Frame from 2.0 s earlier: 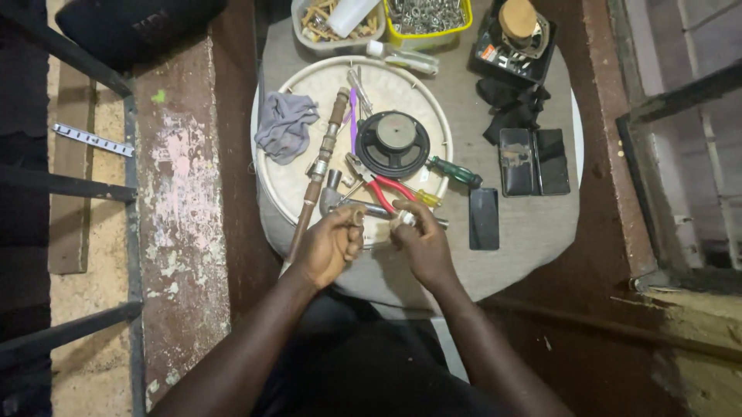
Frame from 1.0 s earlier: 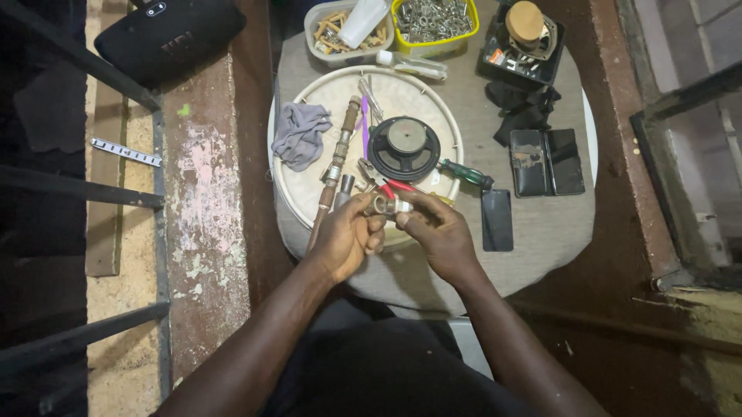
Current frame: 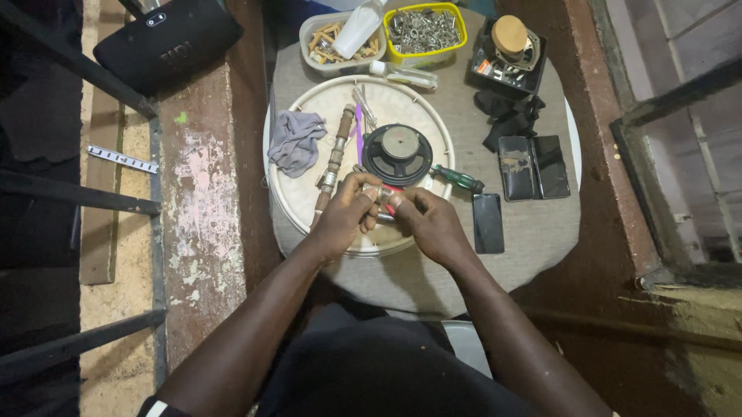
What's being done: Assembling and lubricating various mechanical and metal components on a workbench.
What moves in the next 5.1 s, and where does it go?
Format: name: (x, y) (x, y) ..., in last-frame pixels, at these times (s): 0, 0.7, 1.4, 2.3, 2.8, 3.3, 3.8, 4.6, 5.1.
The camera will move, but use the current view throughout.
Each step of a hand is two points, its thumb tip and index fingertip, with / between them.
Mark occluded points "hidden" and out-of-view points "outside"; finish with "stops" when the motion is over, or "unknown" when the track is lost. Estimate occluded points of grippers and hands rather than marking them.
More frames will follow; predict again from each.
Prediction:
short metal pipe coupling: (373, 193) (378, 195) (378, 199) (375, 229) (350, 190) (364, 224) (371, 233) (425, 210) (422, 186)
white-taped threaded pipe nipple: (388, 198) (393, 198) (395, 202) (389, 230) (366, 194) (381, 227) (388, 238) (418, 228) (404, 187)
long copper pipe with valve and tee: (326, 189) (326, 189) (326, 189) (326, 189) (326, 189) (326, 189) (326, 189) (320, 192) (299, 185)
left hand: (372, 191)/(380, 187) (374, 194)/(382, 189) (378, 200)/(386, 192) (374, 238)/(380, 224) (356, 200)/(361, 187) (357, 230)/(369, 221) (368, 241)/(376, 227) (337, 144)/(331, 130) (304, 144)/(317, 134)
right hand: (399, 195)/(395, 210) (402, 201)/(403, 202) (411, 187)/(409, 228) (399, 223)/(401, 239) (382, 188)/(384, 214) (380, 210)/(378, 224) (391, 214)/(388, 237) (430, 217)/(416, 216) (425, 188)/(416, 175)

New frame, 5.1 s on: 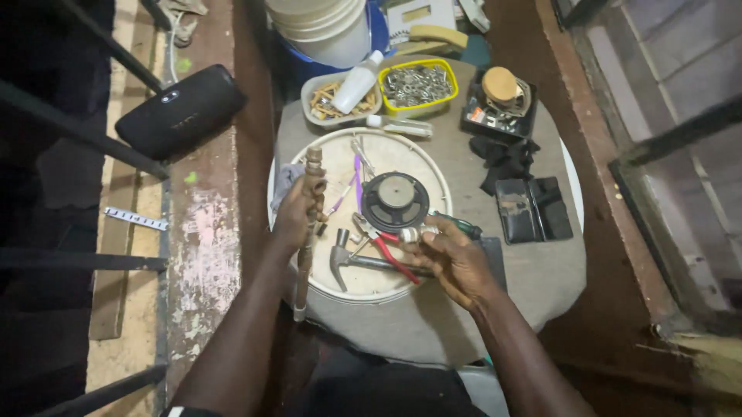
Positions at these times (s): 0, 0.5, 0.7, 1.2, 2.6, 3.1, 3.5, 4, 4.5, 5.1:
short metal pipe coupling: (427, 233) (414, 222) (420, 221) (411, 226) (416, 221) (417, 227) (422, 226) (425, 226) (418, 219) (429, 215)
white-taped threaded pipe nipple: (409, 234) (397, 218) (401, 215) (392, 217) (398, 215) (399, 218) (404, 216) (407, 216) (403, 214) (414, 207)
long copper pipe with valve and tee: (307, 234) (335, 237) (333, 264) (347, 268) (346, 267) (349, 267) (356, 267) (363, 267) (374, 264) (374, 260)
left hand: (313, 193)/(326, 183) (341, 225)/(353, 192) (351, 224)/(365, 201) (369, 212)/(377, 207) (379, 217)/(380, 204) (379, 218)/(379, 207) (385, 220)/(387, 209) (384, 219)/(388, 209) (388, 219)/(390, 209) (390, 210)/(394, 201)
right hand: (429, 235)/(421, 222) (406, 236)/(408, 211) (408, 234)/(415, 207) (398, 238)/(406, 213) (410, 230)/(416, 207) (401, 236)/(403, 216) (404, 234)/(413, 209) (405, 231)/(412, 209) (410, 217)/(408, 220) (408, 225)/(416, 202)

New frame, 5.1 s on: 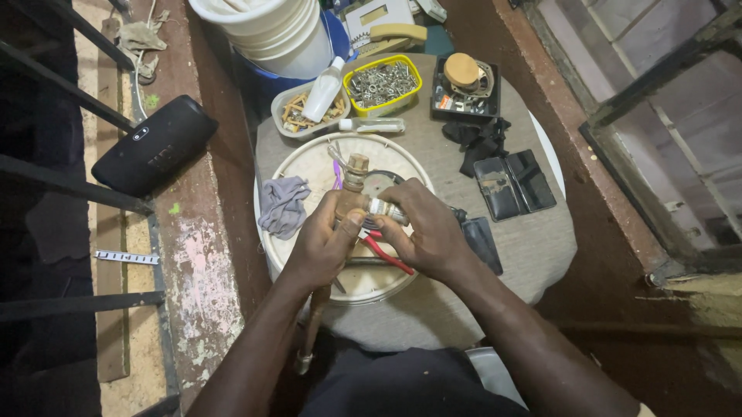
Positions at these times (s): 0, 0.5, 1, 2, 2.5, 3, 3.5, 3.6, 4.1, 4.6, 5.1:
short metal pipe coupling: (394, 212) (393, 201) (409, 200) (407, 195) (409, 202) (410, 207) hidden hidden hidden (439, 256) (431, 257)
white-taped threaded pipe nipple: (378, 206) (380, 196) (391, 194) (393, 193) (394, 195) (397, 200) hidden hidden hidden (432, 240) (427, 241)
long copper pipe with valve and tee: (327, 262) (336, 254) (335, 244) (340, 239) (340, 234) (343, 235) (352, 243) (353, 245) (359, 242) (342, 242) (339, 233)
left hand: (357, 214)/(361, 204) (363, 202)/(367, 196) (370, 203)/(371, 193) (379, 200)/(380, 187) (381, 202)/(381, 189) (380, 206)/(382, 188) (390, 211)/(392, 201) (393, 215)/(394, 208) (386, 250)/(380, 256) (371, 250)/(356, 238) (370, 245)/(353, 227)
right hand: (375, 224)/(379, 202) (384, 211)/(387, 185) (388, 206)/(392, 187) (407, 179)/(394, 185) (411, 178)/(392, 188) (405, 185)/(394, 187) (393, 197)/(392, 187) (391, 195)/(393, 192) (431, 187)/(424, 189) (434, 214)/(434, 190) (455, 216)/(457, 217)

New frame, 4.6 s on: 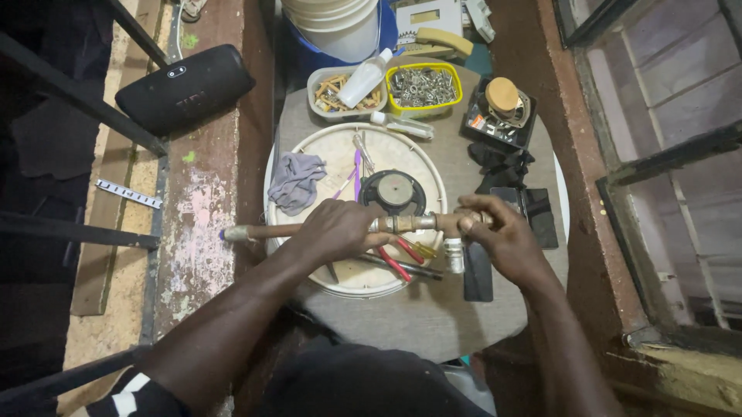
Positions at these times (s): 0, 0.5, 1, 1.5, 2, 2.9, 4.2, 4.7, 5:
short metal pipe coupling: (456, 263) (446, 262) (450, 205) (452, 267) (448, 266) (443, 283) (433, 149) (300, 132) (301, 141)
white-taped threaded pipe nipple: (453, 246) (446, 245) (450, 214) (451, 250) (448, 248) (445, 265) (435, 164) (313, 134) (314, 143)
long copper pipe with valve and tee: (362, 227) (359, 217) (361, 215) (367, 218) (364, 218) (361, 223) (359, 204) (311, 212) (319, 210)
left hand: (390, 241)/(375, 226) (391, 236)/(376, 215) (392, 243)/(373, 219) (391, 233)/(372, 216) (392, 243)/(373, 220) (387, 245)/(371, 223) (392, 218)/(378, 196) (335, 183)/(319, 188) (332, 194)/(317, 192)
right hand: (463, 220)/(465, 197) (479, 228)/(478, 230) (494, 217)/(482, 230) (465, 238)/(470, 211) (455, 257)/(441, 223) (461, 243)/(466, 221) (464, 221)/(471, 211) (450, 272)/(447, 267) (440, 266)/(436, 264)

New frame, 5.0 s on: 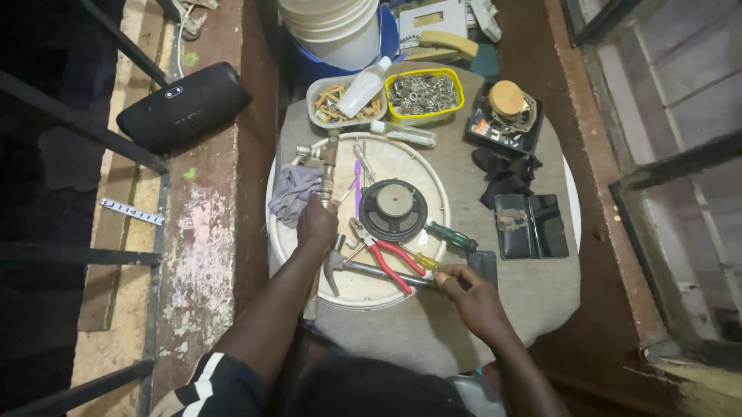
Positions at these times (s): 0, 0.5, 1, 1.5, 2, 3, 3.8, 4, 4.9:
long copper pipe with valve and tee: (321, 220) (325, 182) stops
grey-purple cloth rag: (293, 192) (293, 192) (293, 192) (293, 200) (364, 192) (352, 205) (337, 189) stops
clear flat bottle with white cap and label: (405, 134) (405, 134) (405, 134) (405, 134) (405, 134) (405, 134) (407, 124) (410, 138) (389, 214)
left hand: (334, 203)/(319, 202) (292, 165)/(331, 157) (341, 173)/(354, 162) (304, 201)/(305, 191) (279, 201)/(347, 166) (347, 204)/(351, 205) (342, 239)/(343, 231) (342, 196)/(333, 179) (377, 203)/(345, 163)
right hand: (441, 277)/(438, 274) (495, 241)/(438, 239) (426, 199)/(387, 158) (366, 249)/(368, 235) (350, 210)/(350, 187) (352, 223)/(362, 193) (425, 135)/(427, 120) (424, 159)/(427, 142) (421, 219)/(392, 226)

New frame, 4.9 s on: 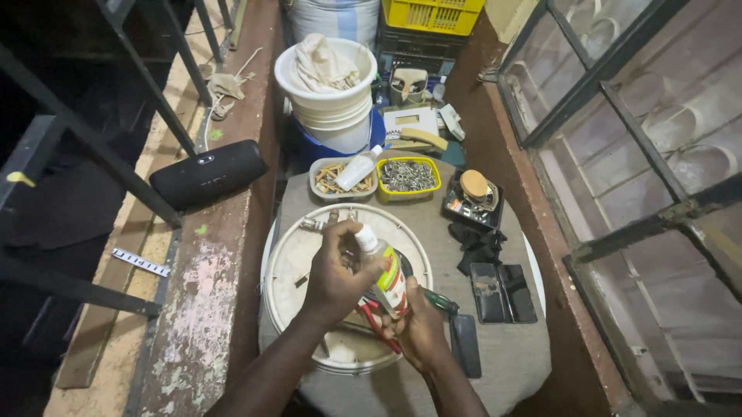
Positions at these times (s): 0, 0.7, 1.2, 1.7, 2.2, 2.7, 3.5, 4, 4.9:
grey-purple cloth rag: (342, 251) (342, 251) (342, 251) (342, 251) (342, 251) (342, 251) (342, 251) (342, 251) (318, 267)
clear flat bottle with white cap and label: (386, 276) (392, 288) (411, 277) (409, 260) (426, 248) (424, 272) (445, 239) (431, 218) (417, 223)
left hand: (383, 263)/(357, 229) (373, 285)/(362, 258) (285, 254)/(359, 230) (298, 244)/(372, 226) (309, 238)/(380, 226) (314, 232)/(375, 223) (288, 229)/(349, 217) (261, 245)/(323, 225) (237, 251)/(310, 222)
right hand: (414, 281)/(388, 288) (436, 273)/(392, 288) (425, 278)/(449, 238) (431, 253)/(453, 215) (451, 242)/(470, 209) (454, 269)/(463, 245) (456, 259)/(449, 254) (413, 239)/(421, 228) (318, 296)/(311, 276)

